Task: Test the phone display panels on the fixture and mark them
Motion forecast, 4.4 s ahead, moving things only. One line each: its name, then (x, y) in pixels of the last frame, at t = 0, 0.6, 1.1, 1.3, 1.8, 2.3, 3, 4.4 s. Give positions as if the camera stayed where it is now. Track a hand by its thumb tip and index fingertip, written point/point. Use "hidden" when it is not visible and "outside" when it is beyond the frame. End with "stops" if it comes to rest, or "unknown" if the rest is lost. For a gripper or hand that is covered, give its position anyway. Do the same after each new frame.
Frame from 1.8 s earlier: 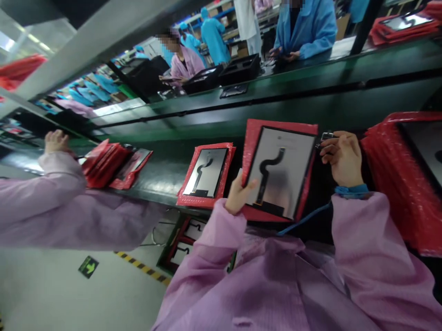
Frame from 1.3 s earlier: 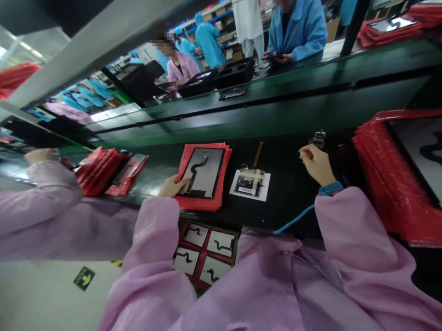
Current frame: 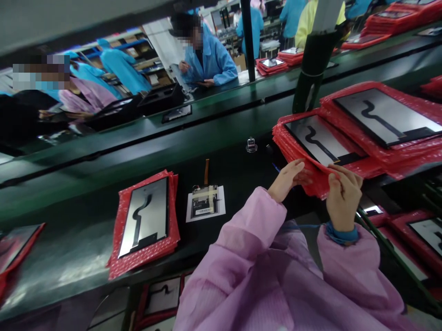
display panel with black flex cable: (322, 141) (321, 143) (302, 152) (265, 168) (251, 181) (254, 179) (252, 179) (249, 183)
red bubble sleeve: (320, 152) (319, 154) (302, 163) (266, 178) (252, 190) stops
left hand: (308, 160)/(309, 162) (306, 158)/(303, 157) (294, 163)/(285, 159) (255, 182)/(252, 178) (235, 200)/(223, 186) (248, 214)/(237, 195) (252, 213)/(231, 192) (249, 215)/(242, 198)
right hand: (332, 175)/(322, 170) (324, 181)/(313, 173) (321, 204)/(320, 195) (308, 198)/(313, 181) (266, 201)/(267, 192) (267, 189)/(272, 181) (269, 188)/(272, 179) (241, 188)/(240, 178)

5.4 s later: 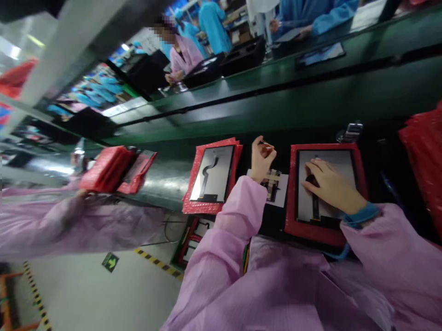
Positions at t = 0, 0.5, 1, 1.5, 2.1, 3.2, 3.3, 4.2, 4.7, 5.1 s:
orange flex test cable: (263, 147) (271, 149) (283, 155) (285, 158) (288, 169) (291, 177) stops
left hand: (277, 149)/(264, 136) (273, 146)/(272, 147) (284, 154)/(283, 157) (286, 156)/(286, 158) (290, 168)/(286, 174) (288, 177)/(288, 180) (289, 177)/(288, 180) (292, 176)/(289, 180) stops
right hand: (303, 181)/(304, 165) (303, 184)/(310, 162) (312, 182)/(309, 161) (312, 179)/(306, 160) (298, 175)/(302, 185) (297, 177)/(299, 183) stops

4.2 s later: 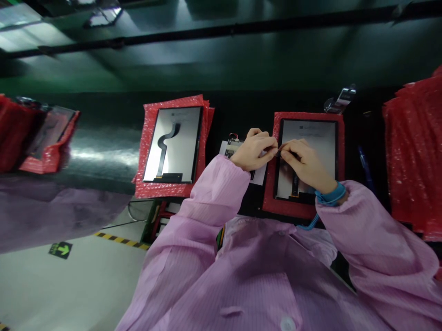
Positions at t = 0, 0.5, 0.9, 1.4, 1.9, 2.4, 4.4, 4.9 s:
orange flex test cable: (276, 149) (275, 148) (275, 147) (262, 137) (262, 137) (262, 137) hidden hidden
left hand: (275, 150)/(271, 154) (277, 151)/(271, 156) (277, 150)/(274, 154) (248, 135)/(253, 135) (251, 177)/(256, 165) (267, 189)/(273, 174) unknown
right hand: (281, 152)/(281, 160) (280, 152)/(280, 159) (280, 152)/(280, 159) (285, 147)/(280, 145) (307, 136)/(301, 135) (328, 179)/(328, 171) (259, 192)/(283, 157) (255, 190)/(281, 158)

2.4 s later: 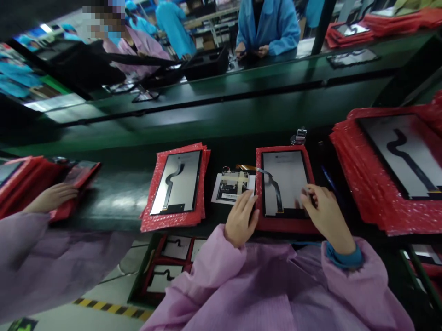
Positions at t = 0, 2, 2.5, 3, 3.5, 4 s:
display panel with black flex cable: (286, 183) hidden hidden (253, 165) (263, 168) hidden
right hand: (302, 194)/(302, 187) (246, 210)/(261, 179) (244, 208)/(258, 180) (253, 204)/(263, 180) (236, 194)/(246, 148) (248, 194)/(246, 178)

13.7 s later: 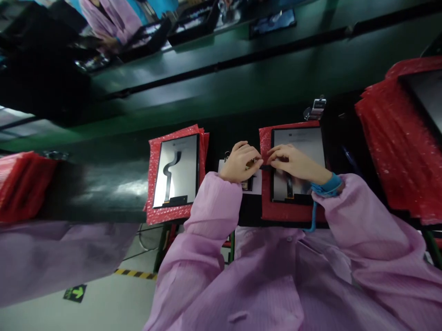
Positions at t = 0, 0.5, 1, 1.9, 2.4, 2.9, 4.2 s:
display panel with black flex cable: (298, 165) (298, 165) (298, 165) (298, 165) (298, 165) (309, 162) (180, 171)
red bubble sleeve: (294, 172) (294, 172) (294, 172) (294, 172) (294, 172) (307, 169) (183, 178)
orange flex test cable: (258, 162) (259, 165) (260, 162) (245, 136) stops
left hand: (261, 160)/(260, 164) (257, 164)/(258, 169) (258, 164)/(258, 169) (262, 162)/(244, 134) (290, 201)/(287, 174) (278, 177)/(254, 161) (174, 203)/(160, 192)
right hand: (269, 164)/(267, 167) (269, 167)/(268, 168) (265, 165)/(265, 167) (313, 124)/(312, 123) (314, 122)/(311, 126) (360, 97)/(355, 108) (286, 149)/(282, 147)

